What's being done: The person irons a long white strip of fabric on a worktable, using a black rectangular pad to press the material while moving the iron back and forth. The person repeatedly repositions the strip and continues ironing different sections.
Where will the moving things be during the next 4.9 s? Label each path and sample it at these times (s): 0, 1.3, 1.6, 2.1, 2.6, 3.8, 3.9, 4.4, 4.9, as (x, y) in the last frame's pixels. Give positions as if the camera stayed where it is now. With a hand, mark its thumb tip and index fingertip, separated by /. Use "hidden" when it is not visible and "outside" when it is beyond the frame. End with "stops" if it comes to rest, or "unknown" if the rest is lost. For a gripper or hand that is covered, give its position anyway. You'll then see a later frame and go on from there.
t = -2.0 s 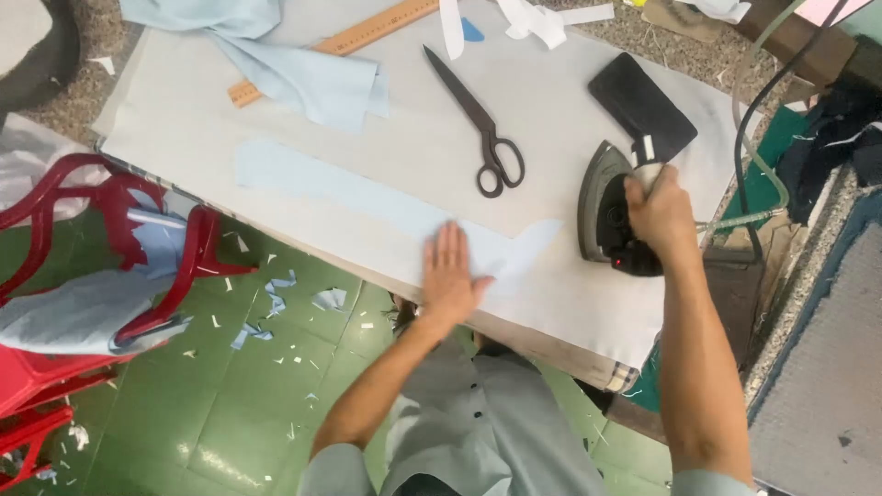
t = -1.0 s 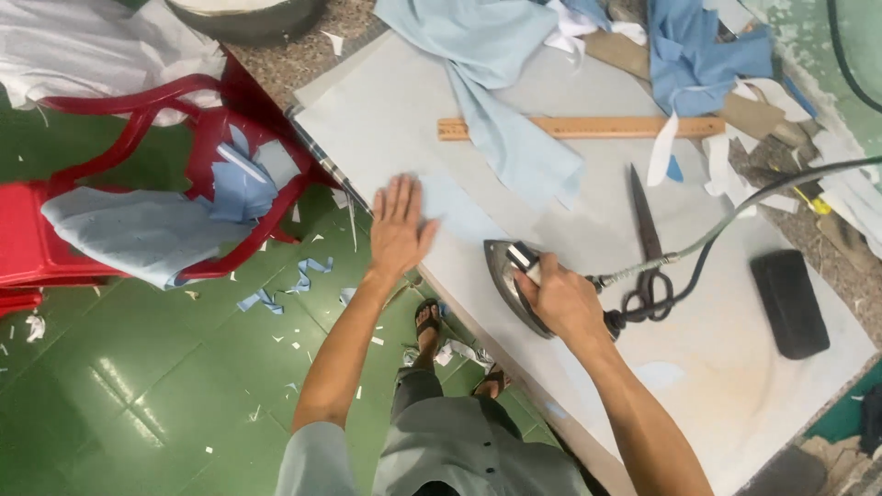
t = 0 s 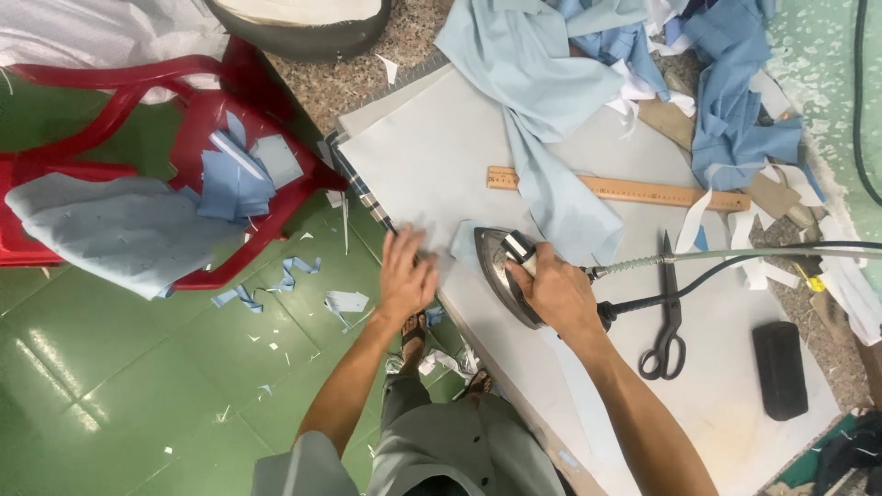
steam iron: (521, 276) (511, 276) (602, 393) (658, 464) (685, 467) (718, 479) stops
long white fabric strip with a pointed end: hidden hidden hidden hidden hidden (683, 345) (639, 388) (587, 420) (557, 366)
left hand: (440, 269)/(438, 254) (465, 307)/(445, 263) (555, 340)/(556, 293) (671, 388)/(680, 347) (698, 361)/(710, 322) (701, 395)/(699, 391) (671, 431)/(670, 432) (580, 446)/(593, 426) (537, 296)/(566, 312)
right hand: (509, 266)/(538, 262) (495, 258)/(521, 264) (606, 379)/(620, 390) (679, 453)/(679, 465) (730, 461)/(723, 482) (663, 426)/(701, 440) (659, 415)/(723, 440) (690, 484)/(698, 468) (621, 489)/(621, 473)

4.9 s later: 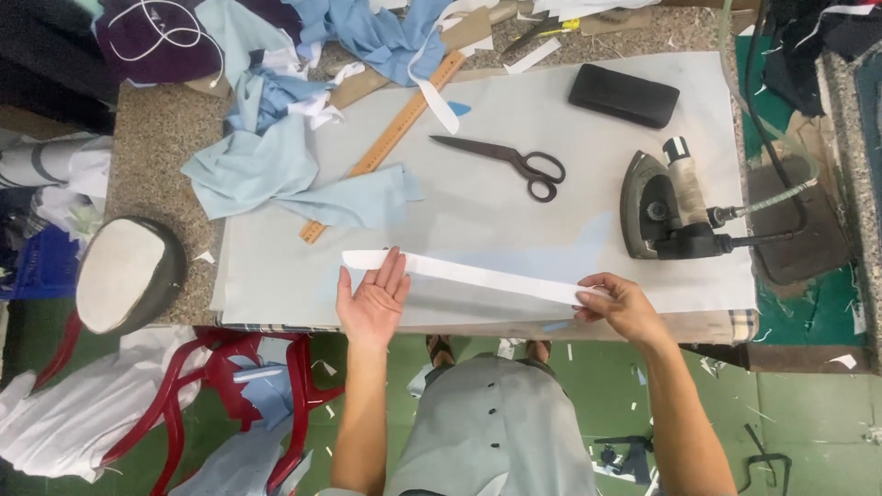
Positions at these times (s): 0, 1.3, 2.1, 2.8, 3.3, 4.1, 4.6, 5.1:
long white fabric strip with a pointed end: (469, 276) (454, 202) stops
long white fabric strip with rounded ends: (413, 73) (435, 104) (451, 264) (487, 266) (463, 265) (451, 263) stops
left hand: (342, 270)/(382, 254) (342, 322)/(338, 305) (502, 305)/(515, 275) (391, 272)/(395, 262) (379, 261)/(373, 253) (412, 293)/(396, 264) (424, 296)/(401, 267) (428, 295)/(404, 266)
right hand: (581, 300)/(580, 288) (433, 135)/(442, 137) (522, 296)/(515, 285) (593, 270)/(596, 270) (564, 268)/(573, 276) (537, 299)/(546, 265) (531, 299)/(543, 262) (521, 300)/(537, 262)

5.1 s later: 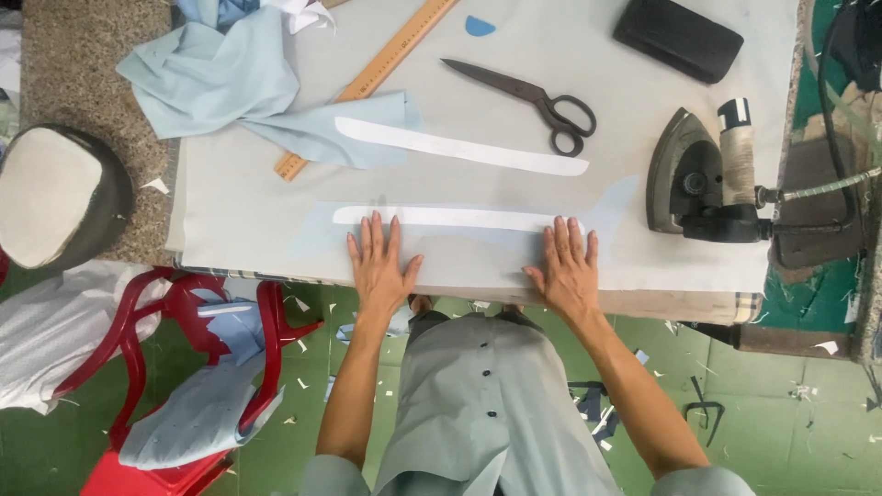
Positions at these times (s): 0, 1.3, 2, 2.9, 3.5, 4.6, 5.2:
steam iron: (699, 176) (699, 176) (699, 176) (656, 202) (613, 221) (607, 223) (597, 226)
left hand: (422, 255)/(396, 219) (410, 249)/(387, 215) (403, 260)/(377, 222) (444, 244)/(418, 220) (494, 247)/(471, 213) (505, 255)/(481, 218) (463, 236)/(439, 200)
right hand: (523, 267)/(545, 227) (522, 262)/(541, 229) (611, 229)/(644, 199) (659, 209)/(664, 170) (603, 238)/(613, 214) (595, 243)/(605, 209) (586, 242)/(597, 217)

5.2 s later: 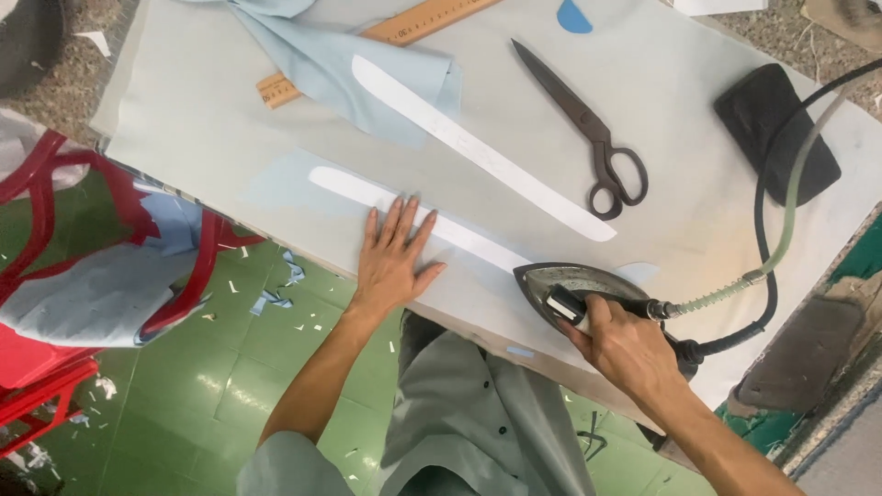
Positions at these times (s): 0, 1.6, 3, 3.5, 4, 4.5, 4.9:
steam iron: (587, 309) (536, 279) (532, 285) (533, 284) (530, 280) (496, 254) (466, 239)
long white fabric strip with a pointed end: (478, 152) hidden (362, 48) stops
right hand: (570, 328)/(593, 305) (513, 294)/(534, 269) (548, 339)/(556, 300) (524, 308)/(541, 264) (517, 298)/(541, 264) (483, 273)/(506, 242) (451, 256)/(475, 222)

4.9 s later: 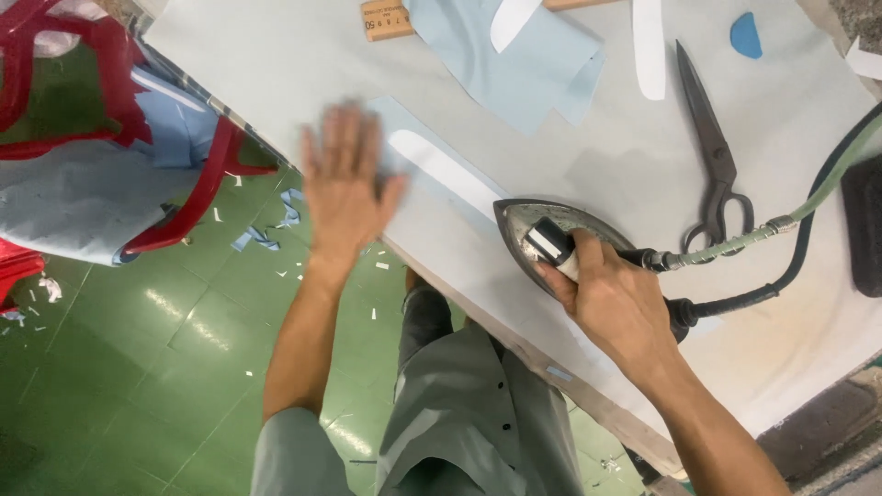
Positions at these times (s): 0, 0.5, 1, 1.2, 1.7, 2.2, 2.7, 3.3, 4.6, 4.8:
steam iron: (562, 254) (563, 255) (558, 249) (542, 233) (535, 258) (535, 252) (515, 223) (432, 175) (477, 253) (454, 228)
black rectangular pad: (865, 227) (865, 227) (865, 227) (865, 227) (865, 227) (865, 227) (865, 227) (865, 227) (620, 372) (590, 324)
left hand: (408, 181)/(378, 125) (449, 218)/(443, 162) (451, 221)/(447, 162) (449, 220)/(445, 161) (371, 173)/(331, 129) (422, 210)/(408, 162) (418, 198)/(406, 143) (454, 268)/(448, 230) (666, 439)/(634, 364) (598, 385)/(566, 324)
right hand: (544, 269)/(577, 238) (550, 272)/(577, 236) (545, 269)/(579, 240) (526, 252)/(565, 229) (529, 263)/(561, 229) (569, 297)/(574, 243) (493, 238)/(531, 204) (403, 172)/(445, 150) (625, 421)/(684, 343) (492, 241)/(510, 194)

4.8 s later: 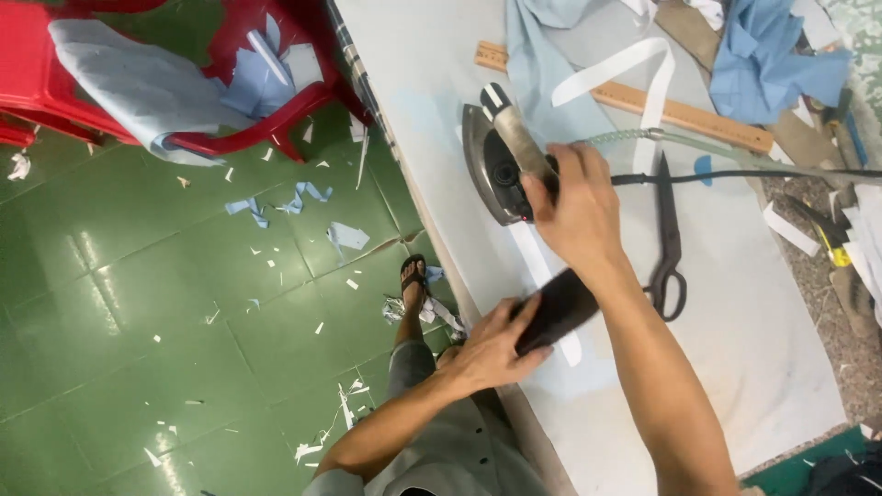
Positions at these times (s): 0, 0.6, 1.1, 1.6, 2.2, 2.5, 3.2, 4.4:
steam iron: (507, 158) (504, 173) (495, 157) (470, 128) (473, 142) (472, 143) (444, 101) (450, 104)
black rectangular pad: (555, 311) (573, 337) (573, 337) (573, 337) (573, 339) (544, 282) (522, 241) (525, 252)
left hand: (548, 355)/(542, 293) (530, 303)/(528, 279) (447, 146)/(431, 103) (445, 153)/(421, 107) (565, 378)/(596, 336) (541, 305)/(567, 289) (530, 274)/(537, 251) (533, 287)/(552, 255)
right hand: (526, 181)/(551, 154) (491, 142)/(514, 130) (483, 141)/(516, 147) (462, 113)/(496, 114) (458, 112)/(489, 118) (454, 122)/(483, 123) (429, 79)/(459, 82) (432, 79)/(464, 86)

